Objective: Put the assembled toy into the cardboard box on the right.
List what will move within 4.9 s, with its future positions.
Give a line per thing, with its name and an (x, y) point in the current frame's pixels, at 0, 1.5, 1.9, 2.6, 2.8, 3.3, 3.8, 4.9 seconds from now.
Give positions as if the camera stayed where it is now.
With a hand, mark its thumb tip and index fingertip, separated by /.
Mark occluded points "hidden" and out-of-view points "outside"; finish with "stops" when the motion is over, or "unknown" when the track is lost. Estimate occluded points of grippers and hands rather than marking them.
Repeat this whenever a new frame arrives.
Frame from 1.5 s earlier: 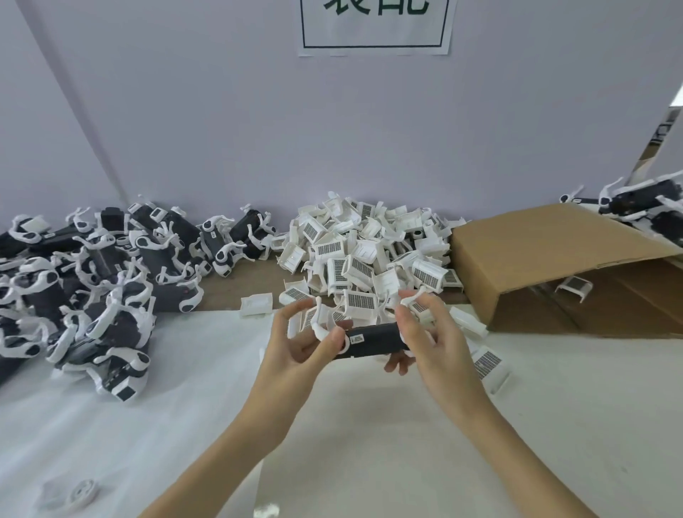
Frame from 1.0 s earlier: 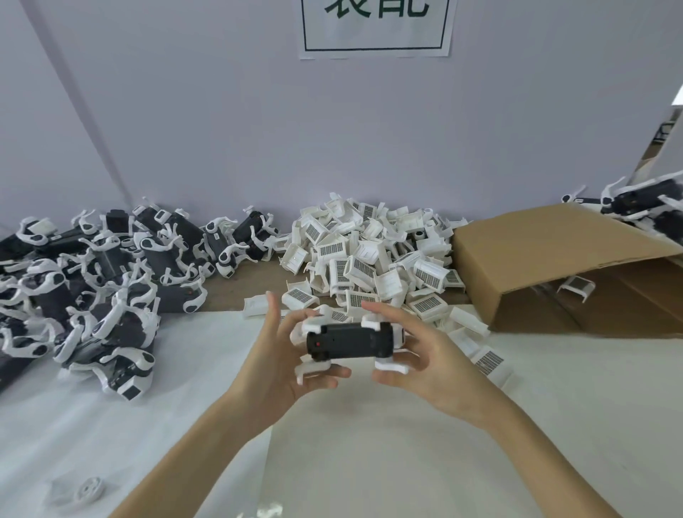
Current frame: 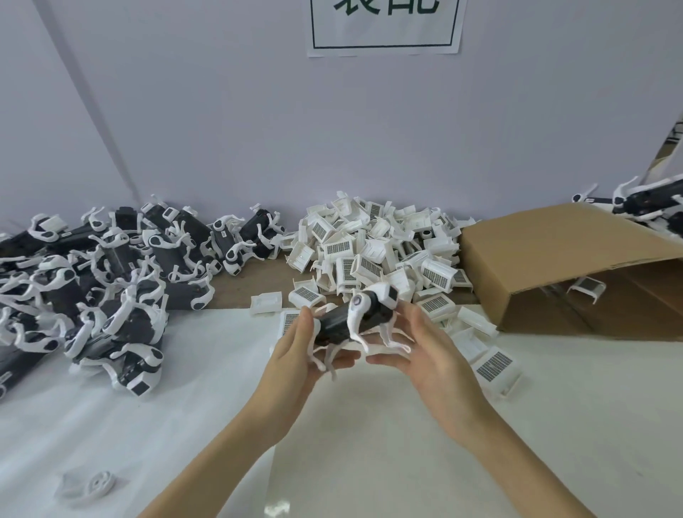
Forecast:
black and white toy robot dog: (354, 319) (353, 336) (351, 340) (341, 343) (353, 349) (337, 341) (343, 338) (358, 347)
left hand: (310, 308)/(346, 312) (354, 352)/(338, 299) (346, 357)/(332, 318) (307, 299)/(340, 341) (332, 311)/(338, 346) (293, 295)/(326, 299) (303, 300)/(325, 302) (353, 325)/(361, 321)
right hand: (405, 310)/(376, 297) (355, 377)/(370, 310) (363, 370)/(374, 304) (392, 317)/(370, 341) (401, 309)/(371, 347) (358, 370)/(361, 323) (357, 377)/(368, 315) (378, 355)/(365, 321)

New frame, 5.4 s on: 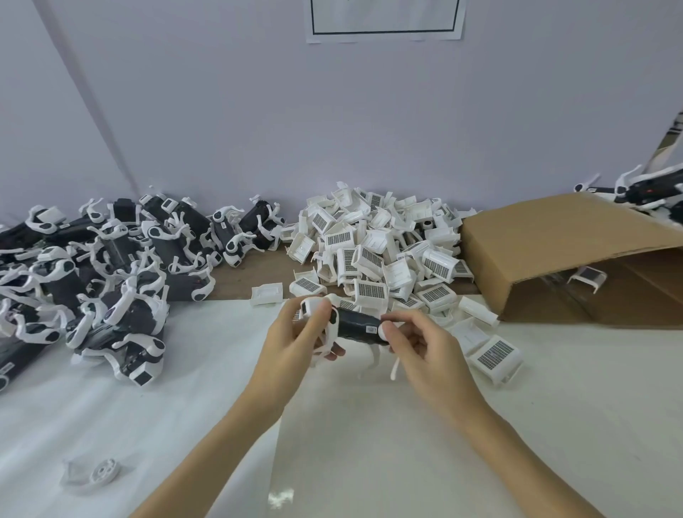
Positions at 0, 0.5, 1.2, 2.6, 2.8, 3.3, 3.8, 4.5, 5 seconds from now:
black and white toy robot dog: (352, 326) (359, 334) (329, 333) (352, 347) (357, 350) (366, 349) (359, 347) (357, 342) (362, 346)
white cover with black grid: (402, 328) (402, 328) (402, 328) (415, 323) (429, 329) (404, 318) (366, 335) (357, 331) (361, 331)
left hand: (326, 299)/(331, 309) (328, 297)/(358, 337) (314, 295)/(314, 311) (308, 298)/(334, 328) (319, 302)/(340, 323) (360, 337)/(346, 317) (343, 326)/(338, 303) (364, 348)/(351, 320) (367, 353)/(358, 308)
right hand: (383, 325)/(380, 323) (391, 310)/(377, 329) (438, 349)/(386, 306) (398, 312)/(412, 299) (398, 306)/(412, 336) (404, 305)/(396, 279) (363, 365)/(351, 313) (368, 358)/(364, 318) (364, 361)/(359, 315)

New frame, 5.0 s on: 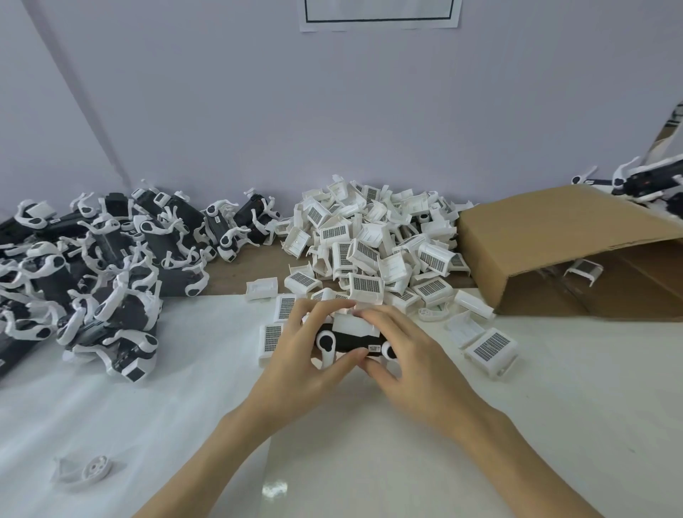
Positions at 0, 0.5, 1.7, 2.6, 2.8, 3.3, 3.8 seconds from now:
white cover with black grid: (354, 326) (355, 325) (354, 326) (362, 329) (364, 334) (358, 339) (357, 347)
left hand: (362, 347)/(353, 302) (361, 344)/(351, 317) (358, 342)/(342, 314) (363, 352)/(356, 321) (366, 354)/(354, 312) (346, 324)/(335, 309) (349, 323)/(340, 318)
right hand: (359, 355)/(354, 310) (355, 353)/(361, 301) (356, 353)/(360, 317) (380, 327)/(365, 296) (376, 323)/(379, 289) (364, 334)/(370, 287) (364, 335)/(366, 298)

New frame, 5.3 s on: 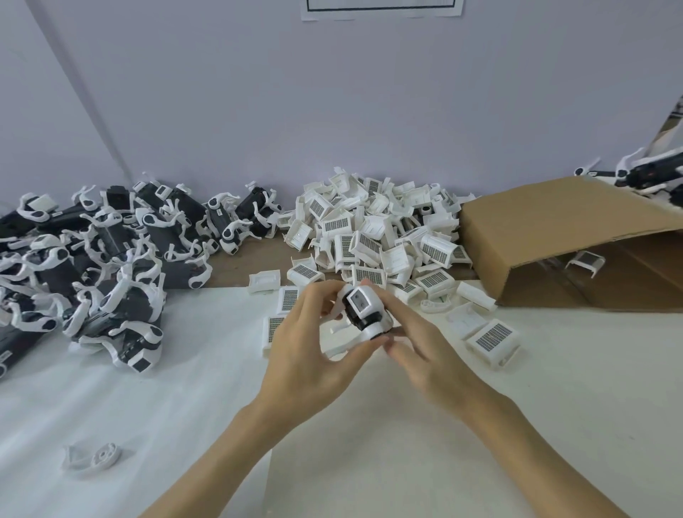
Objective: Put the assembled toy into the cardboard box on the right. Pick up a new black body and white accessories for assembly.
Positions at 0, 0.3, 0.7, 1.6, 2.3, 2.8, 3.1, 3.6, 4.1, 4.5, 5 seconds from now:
black and white toy robot dog: (364, 313) (375, 322) (350, 298) (611, 112) hidden hidden hidden hidden hidden hidden hidden
black and white toy robot dog: (224, 223) (224, 223) (224, 223) (224, 223) (224, 223) (233, 218) (304, 266) (384, 286) (384, 298) (377, 294) (378, 298)
left hand: (385, 334)/(350, 291) (395, 346)/(364, 289) (319, 282)/(341, 298) (305, 280)/(335, 298) (266, 258)/(253, 243) (256, 252)/(249, 228) (314, 284)/(296, 255) (358, 311)/(344, 280) (373, 312)/(353, 287) (363, 307)/(340, 264) (351, 329)/(350, 272)
right hand: (381, 338)/(365, 284) (389, 343)/(372, 296) (384, 301)/(372, 293) (574, 209)/(490, 212) (432, 275)/(398, 287) (434, 279)/(402, 293) (432, 281)/(404, 294) (410, 286)/(386, 291) (408, 288)/(386, 291) (395, 298)/(388, 285) (430, 312)/(398, 273)

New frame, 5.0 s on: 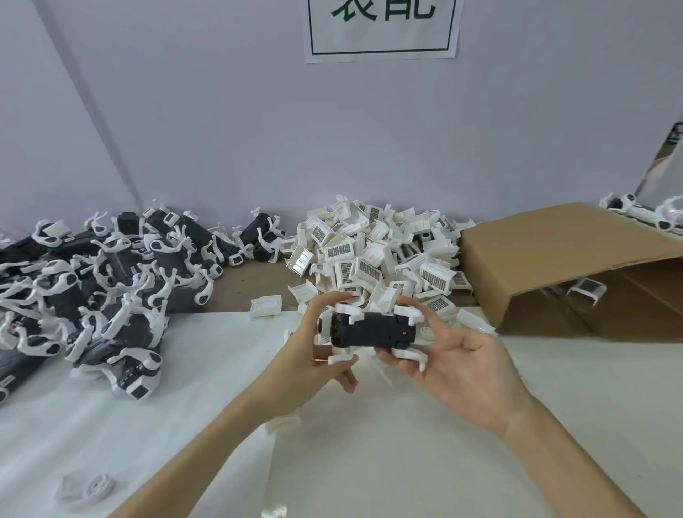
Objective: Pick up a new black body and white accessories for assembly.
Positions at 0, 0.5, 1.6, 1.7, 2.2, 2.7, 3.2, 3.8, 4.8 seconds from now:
black and white toy robot dog: (371, 330) (373, 331) (376, 337) (374, 338) (374, 343) (367, 326) (374, 346) (353, 336) (374, 341)
left hand: (350, 357)/(349, 299) (349, 316)/(343, 317) (349, 319)/(365, 299) (361, 328)/(364, 298) (365, 352)/(360, 321) (347, 344)/(341, 298) (366, 362)/(355, 300) (338, 312)/(326, 343) (379, 355)/(358, 300)
right hand: (427, 342)/(396, 301) (388, 333)/(391, 310) (384, 352)/(385, 306) (386, 352)/(389, 307) (412, 312)/(386, 316) (390, 338)/(392, 287) (407, 316)/(386, 361) (395, 323)/(381, 329) (378, 365)/(361, 333)

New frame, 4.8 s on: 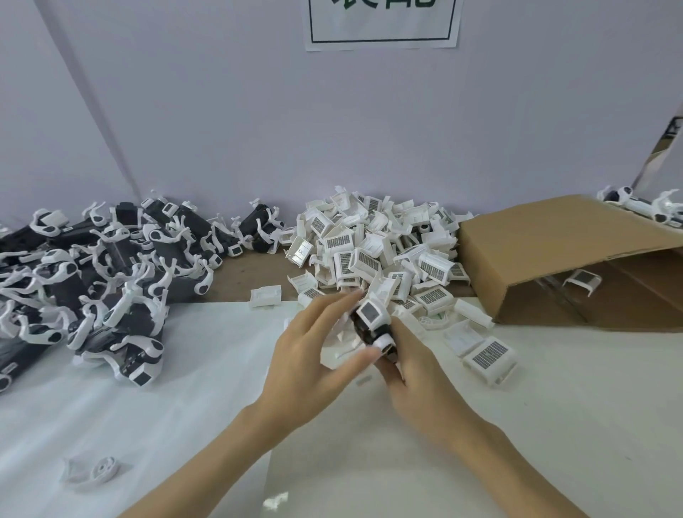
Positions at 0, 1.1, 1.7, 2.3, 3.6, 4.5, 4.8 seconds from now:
black and white toy robot dog: (375, 326) (302, 297) (302, 301) (326, 322) (344, 340) (343, 345) (353, 346)
white cover with black grid: hidden (279, 386) (367, 362) (401, 321) (406, 319) (354, 328) (356, 326)
left hand: (378, 342)/(358, 289) (298, 278)/(293, 299) (295, 291)/(279, 299) (315, 307)/(304, 317) (336, 321)/(325, 326) (316, 320)/(329, 322) (329, 321)/(327, 310)
right hand: (377, 352)/(361, 321) (317, 393)/(316, 367) (355, 383)/(358, 340) (392, 339)/(399, 315) (391, 330)/(406, 302) (364, 344)/(354, 305) (362, 357)/(356, 307)

